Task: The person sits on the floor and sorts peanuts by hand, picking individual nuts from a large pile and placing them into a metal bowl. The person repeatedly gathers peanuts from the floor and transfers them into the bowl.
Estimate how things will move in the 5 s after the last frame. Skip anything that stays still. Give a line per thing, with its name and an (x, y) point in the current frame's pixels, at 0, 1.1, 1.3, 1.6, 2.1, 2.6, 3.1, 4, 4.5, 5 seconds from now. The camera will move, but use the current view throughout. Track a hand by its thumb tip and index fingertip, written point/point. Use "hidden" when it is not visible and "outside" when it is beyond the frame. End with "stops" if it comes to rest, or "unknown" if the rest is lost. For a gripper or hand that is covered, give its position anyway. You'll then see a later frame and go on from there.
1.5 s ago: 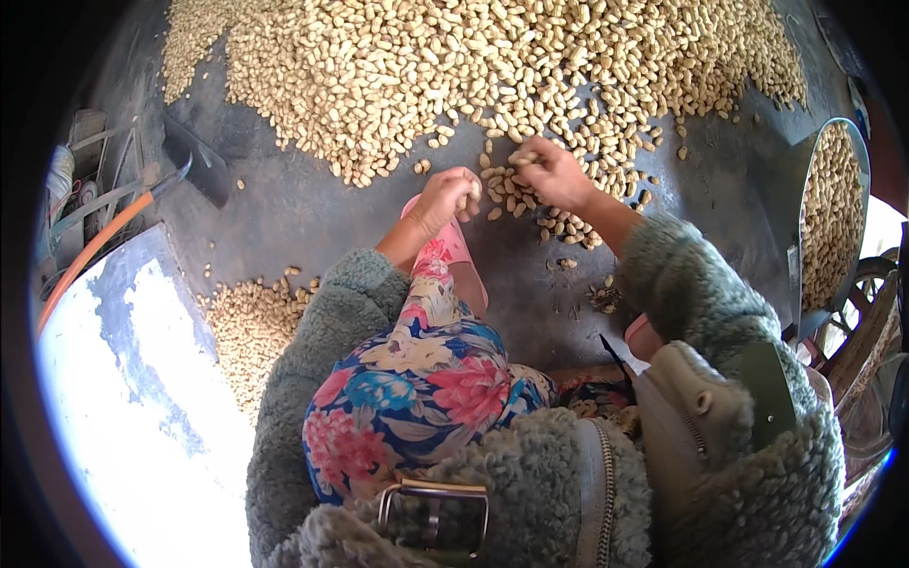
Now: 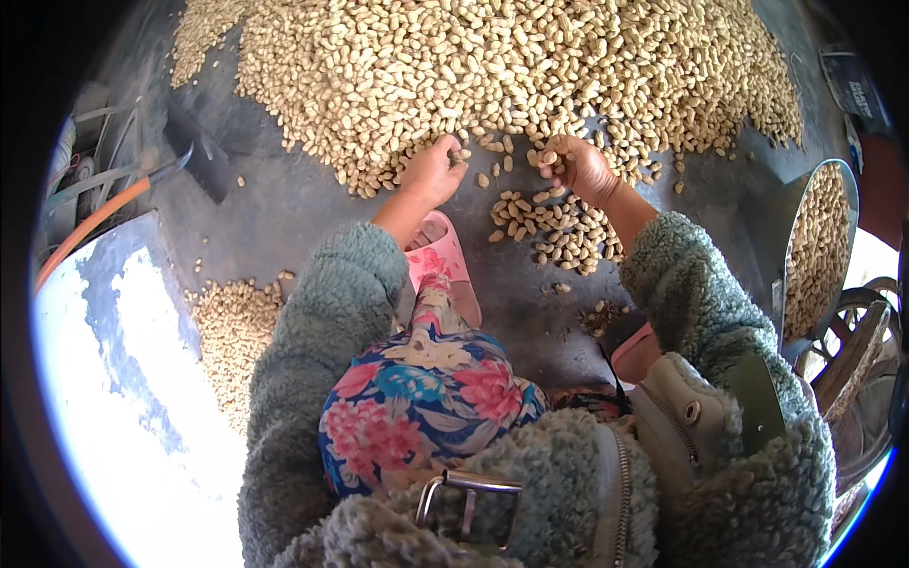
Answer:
handful of peanuts: (459, 155) (435, 185) (469, 191) (485, 237) hidden hidden hidden hidden hidden hidden
left hand: (463, 164)/(455, 152) (447, 165)/(448, 173) (472, 193)/(462, 190) (492, 218)/(503, 224) (374, 330)/(370, 338) (417, 242)/(410, 243) (493, 185)/(503, 166) (484, 180)/(493, 194) (471, 167)/(499, 172) (477, 170)/(507, 181)
right hand: (550, 145)/(543, 153) (527, 135)/(524, 143) (511, 164)/(515, 153) (497, 179)/(507, 178) (536, 196)/(527, 152) (568, 132)/(563, 116) (559, 163)/(563, 132) (547, 128)/(546, 119) (570, 121)/(571, 120) (532, 189)/(534, 175)

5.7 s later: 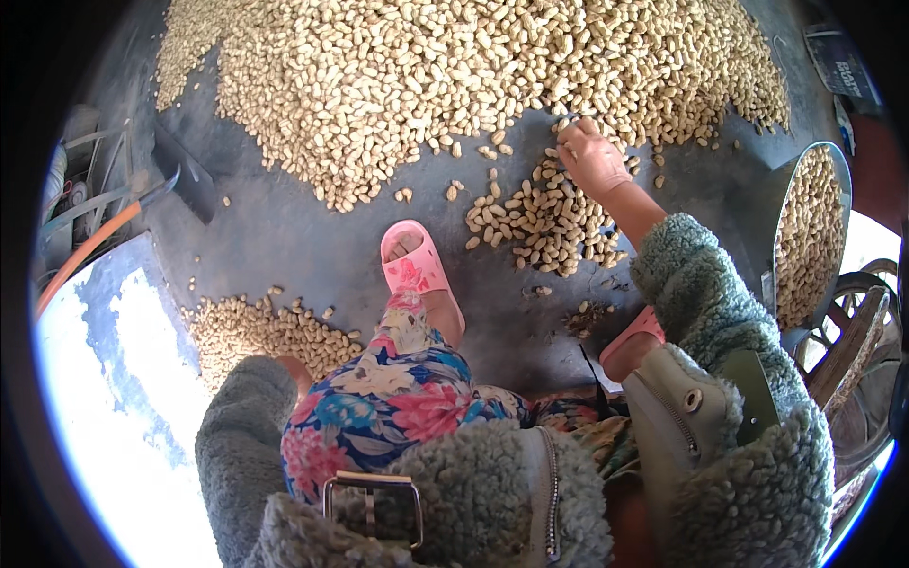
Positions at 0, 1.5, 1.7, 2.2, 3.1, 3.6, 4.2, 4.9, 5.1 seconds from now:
left hand: (310, 382)/(307, 374) (490, 239)/(477, 237) (481, 221)/(472, 224) (494, 234)/(488, 226) (491, 228)/(493, 237) (488, 217)/(498, 228) (478, 213)/(487, 228) (472, 214)/(491, 229) (399, 288)/(402, 299)
right hand: (572, 149)/(574, 141) (531, 226)/(528, 217) (516, 241)/(510, 231) (533, 210)/(538, 204) (604, 133)/(607, 147) (577, 144)/(592, 153) (609, 131)/(618, 116) (566, 147)/(569, 137) (593, 137)/(599, 125)

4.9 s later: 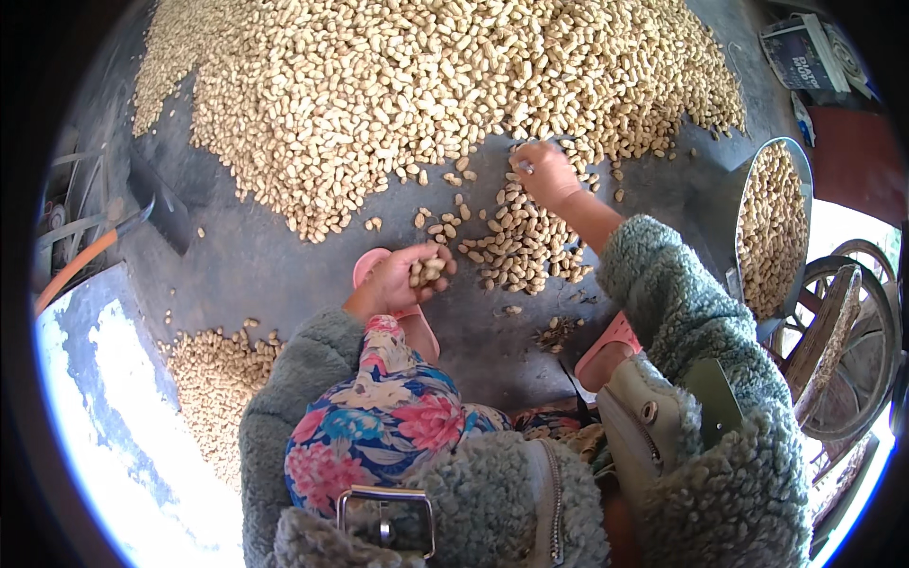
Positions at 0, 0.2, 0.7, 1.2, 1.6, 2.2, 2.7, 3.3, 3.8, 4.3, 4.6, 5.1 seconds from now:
handful of peanuts: hidden hidden hidden hidden hidden (464, 226) (440, 289) (440, 270) (426, 284) (440, 268) hidden hidden
left hand: (428, 247)/(448, 260) (365, 326)/(369, 337) (336, 335)/(329, 345) (447, 256)/(453, 231) (474, 294)/(489, 270) (447, 238)/(468, 248) (450, 263)/(457, 278) (442, 246)/(463, 254) (439, 256)/(440, 276) (457, 270)/(456, 271) (448, 246)/(448, 241) (423, 221)/(421, 220)
right hand: (513, 173)/(515, 163) (538, 160)/(544, 149) (540, 146)/(542, 149) (525, 188)/(531, 183) (516, 207)/(512, 215) (462, 227)/(474, 217) (527, 192)/(536, 184) (477, 222)/(486, 213) (478, 178)/(477, 177) (481, 193)/(483, 198) (491, 206)/(498, 201) (501, 214)/(509, 207)

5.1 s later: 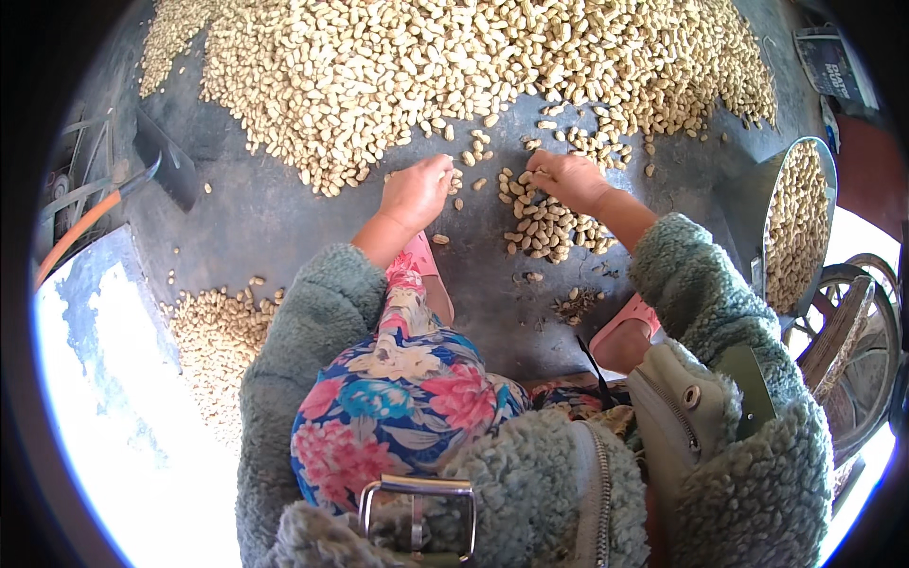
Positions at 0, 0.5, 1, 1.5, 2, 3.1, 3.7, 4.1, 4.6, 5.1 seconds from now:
left hand: (447, 175)/(445, 175) (443, 172)/(438, 170) (472, 186)/(460, 183) (489, 241)/(482, 253) (478, 273)/(474, 277) (359, 312)/(365, 322) (412, 241)/(406, 242) (454, 243)/(461, 228) (451, 207)/(459, 197) (464, 187)/(464, 186)
right hand: (530, 174)/(538, 169) (523, 175)/(527, 178) (512, 184)/(519, 196) (489, 237)/(501, 247) (487, 261)/(490, 258) (554, 160)/(553, 157) (539, 164)/(549, 156) (528, 171)/(522, 172) (544, 172)/(545, 180) (532, 193)/(529, 182)

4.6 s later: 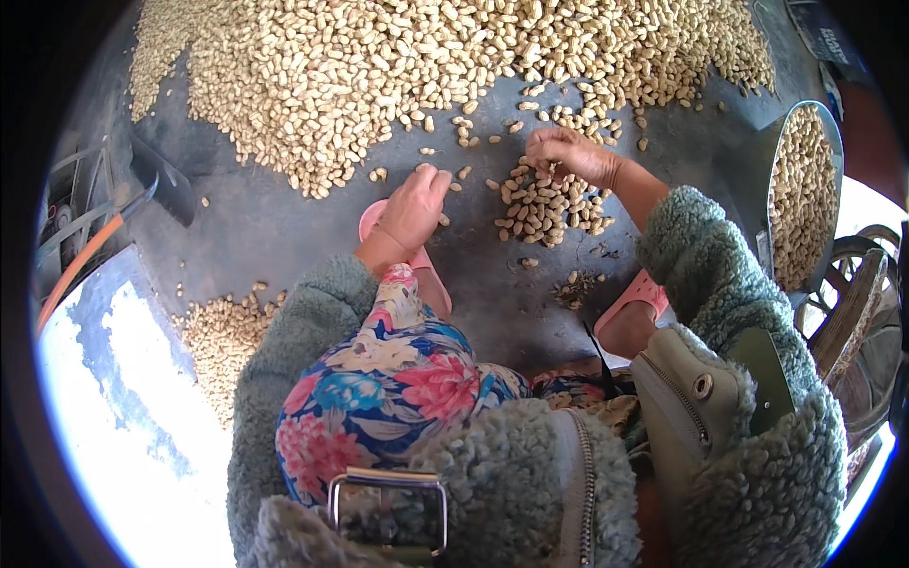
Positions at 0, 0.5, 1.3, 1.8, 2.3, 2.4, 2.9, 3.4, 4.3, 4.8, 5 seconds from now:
handful of peanuts: hidden (437, 179) (447, 224) (452, 231) (451, 235) (454, 235) (450, 226) (436, 240) stops
left hand: (438, 199)/(445, 189) (449, 179)/(449, 178) (454, 195)/(470, 208) (462, 198)/(475, 217) (455, 208)/(467, 225) (461, 209)/(475, 225) (450, 200)/(471, 207) (452, 211)/(460, 230) stops
right hand: (527, 156)/(531, 164) (520, 178)/(516, 168) (485, 210)/(499, 204) (515, 168)/(518, 160) (550, 159)/(556, 154) (547, 158)/(552, 154) (484, 201)/(488, 198) (557, 109)/(562, 105) (585, 119)/(586, 113) (598, 96)/(604, 87) (594, 92)/(601, 89)

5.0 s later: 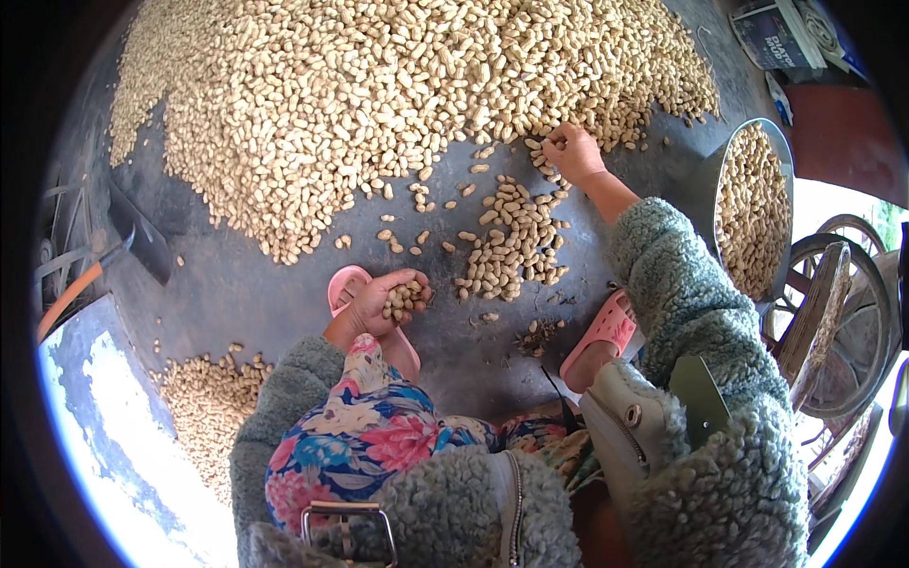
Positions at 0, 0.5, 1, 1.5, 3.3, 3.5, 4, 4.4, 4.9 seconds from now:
left hand: (411, 270)/(423, 283) (413, 253)/(439, 266) (295, 401)/(300, 407) (317, 305)/(315, 291) (413, 269)/(420, 281) (413, 271)/(420, 281) (409, 259)/(426, 270) (405, 259)/(409, 275) (411, 263)/(425, 274)
right hand: (544, 145)/(551, 141) (454, 229)/(456, 218) (554, 154)/(562, 152) (554, 168)/(561, 160) (539, 156)/(546, 154) (536, 165)/(547, 159) (466, 186)/(474, 182) (562, 172)/(566, 162) (562, 195)/(559, 176)

